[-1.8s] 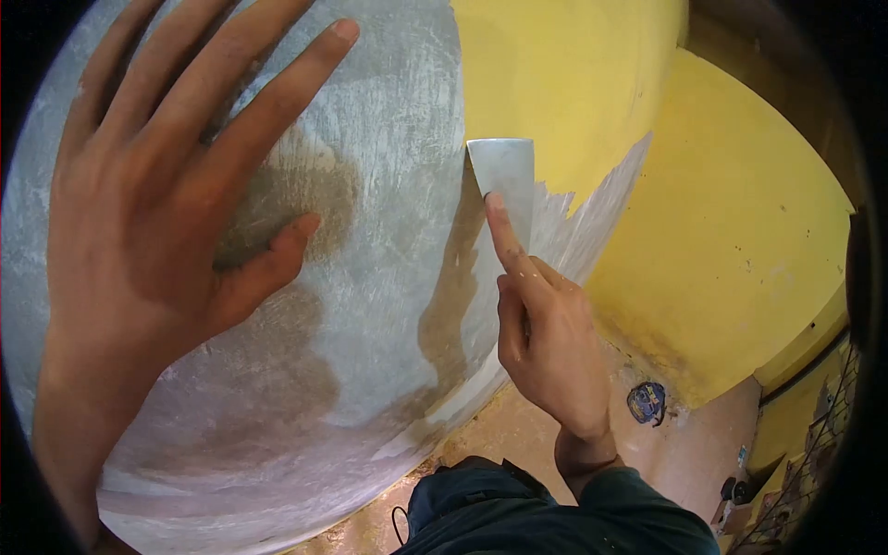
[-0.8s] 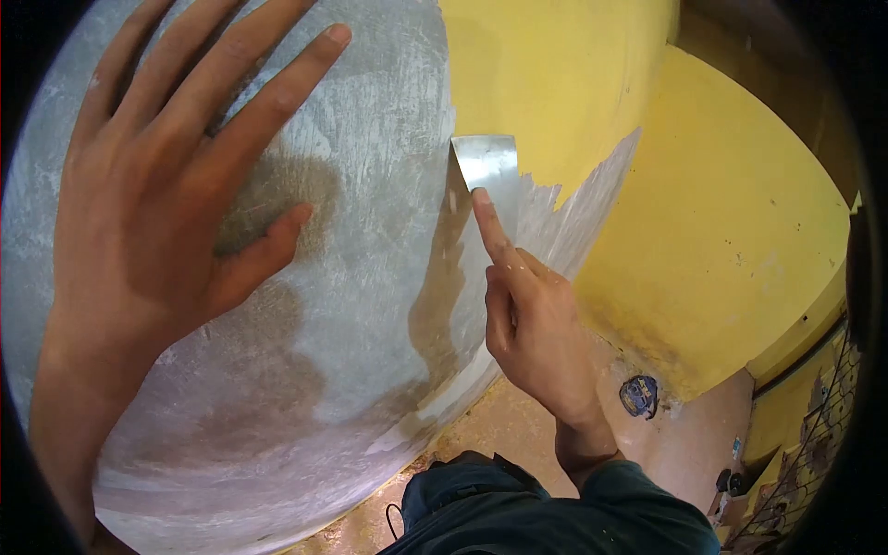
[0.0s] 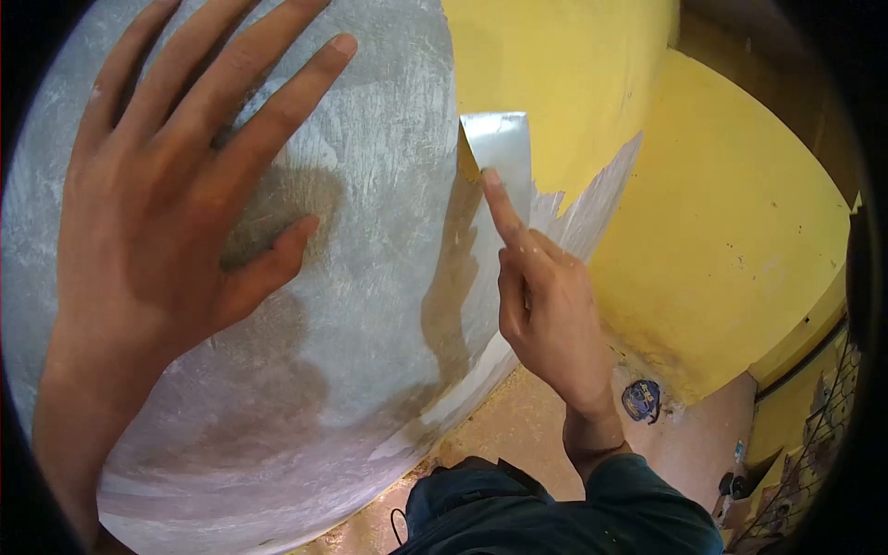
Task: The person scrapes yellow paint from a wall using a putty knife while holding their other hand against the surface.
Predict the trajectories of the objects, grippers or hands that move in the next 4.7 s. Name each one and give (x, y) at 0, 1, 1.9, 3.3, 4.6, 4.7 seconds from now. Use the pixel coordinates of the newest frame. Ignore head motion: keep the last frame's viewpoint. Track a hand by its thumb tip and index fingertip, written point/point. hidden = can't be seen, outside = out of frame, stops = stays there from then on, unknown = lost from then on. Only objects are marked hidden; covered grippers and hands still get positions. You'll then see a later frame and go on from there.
metal putty knife: (505, 162) (506, 143) (508, 128) (515, 104) (517, 79) (509, 39)
left hand: (220, 205)/(323, 69) (227, 208)/(325, 69) (222, 206)/(325, 65) (247, 215)/(339, 56) (273, 216)/(344, 57) (274, 221)/(340, 59)
right hand: (509, 269)/(490, 175) (519, 248)/(494, 153) (522, 236)/(496, 136) (534, 217)/(502, 118) (533, 196)/(497, 81) (531, 164)/(491, 48)

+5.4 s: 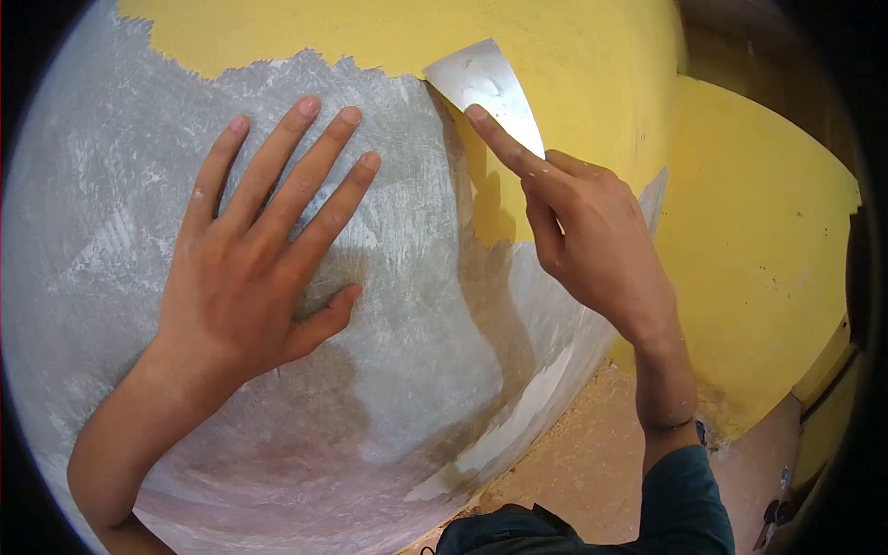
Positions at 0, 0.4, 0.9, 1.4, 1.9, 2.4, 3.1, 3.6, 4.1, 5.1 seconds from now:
metal putty knife: (495, 101) (507, 109) (488, 77) (477, 68) (489, 92) (453, 56) (493, 87) (443, 56) (458, 72) (402, 52)
left hand: (326, 280)/(371, 164) (330, 283)/(369, 169) (335, 285)/(371, 192) (339, 285)/(373, 190) (336, 286)/(371, 191) (340, 294)/(370, 192) (342, 297)/(365, 193) unknown
right hand: (540, 196)/(484, 114) (555, 191)/(487, 120) (553, 161)/(471, 97) (548, 157)/(464, 94) (546, 167)/(460, 106) (538, 141)/(446, 72) (563, 172)/(482, 104) (527, 147)/(432, 77) (526, 160)/(432, 91) (510, 146)/(395, 69)

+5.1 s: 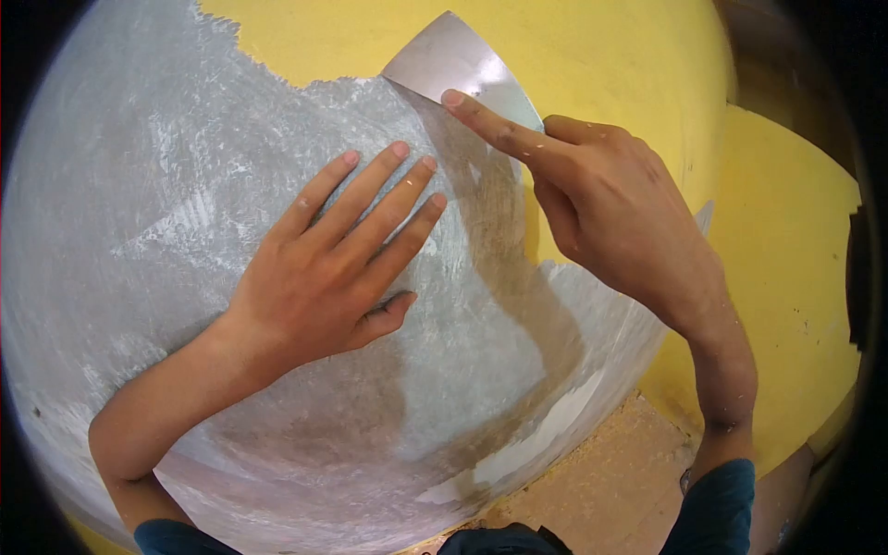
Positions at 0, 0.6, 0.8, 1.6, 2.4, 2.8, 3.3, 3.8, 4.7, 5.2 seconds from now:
metal putty knife: (473, 83) (486, 83) (489, 89) (640, 277) (571, 310) (558, 307) (563, 284) (559, 293) (554, 306) (559, 302)
left hand: (396, 293)/(437, 206) (392, 295)/(436, 211) (391, 296)/(434, 210) (437, 139)/(455, 25) (414, 230)/(490, 163) (417, 354)/(477, 309) (432, 357)/(469, 327) (433, 360)/(465, 331) (424, 355)/(478, 324) (427, 359)/(476, 326)
right hand: (562, 176)/(468, 99) (556, 178)/(467, 106) (550, 182)/(464, 111) (629, 347)/(636, 292) (563, 366)/(569, 315) (549, 367)/(547, 310) (557, 356)/(555, 296) (552, 364)/(549, 305) (546, 369)/(544, 312) (545, 375)/(549, 306)

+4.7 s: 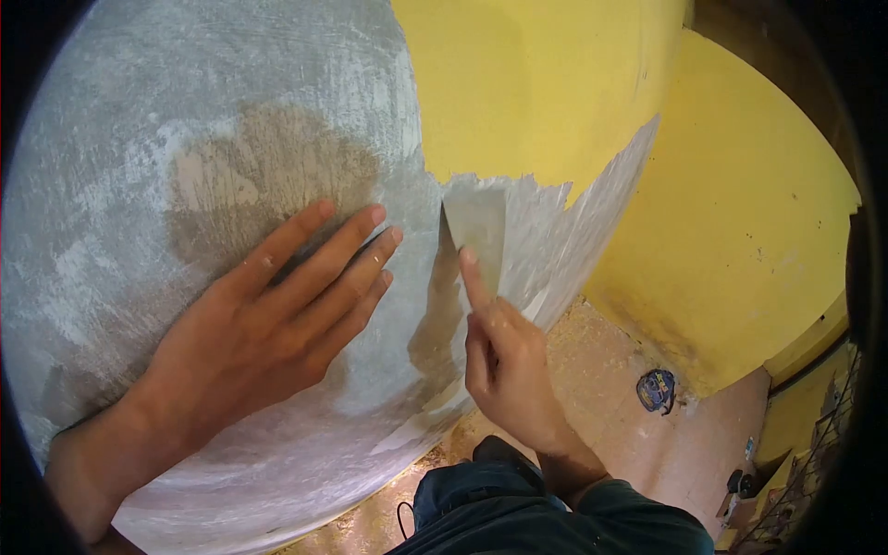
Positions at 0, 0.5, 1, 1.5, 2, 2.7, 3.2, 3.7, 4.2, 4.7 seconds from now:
metal putty knife: (481, 239) (489, 233) (495, 215) (491, 231) (488, 228) (484, 237) (498, 194) (491, 231) (494, 213) (489, 215)
left hand: (310, 329)/(371, 279) (315, 333)/(370, 283) (315, 334)/(365, 290) (323, 333)/(365, 288) (326, 336)/(362, 292) (324, 337)/(366, 295) stops
right hand: (479, 323)/(467, 250) (479, 330)/(474, 242) (487, 320)/(474, 238) (495, 315)/(479, 234) (483, 327)/(474, 239) (478, 333)/(467, 247) (486, 300)/(475, 204) (481, 324)/(469, 239) (487, 316)/(472, 226) (481, 318)/(467, 225)

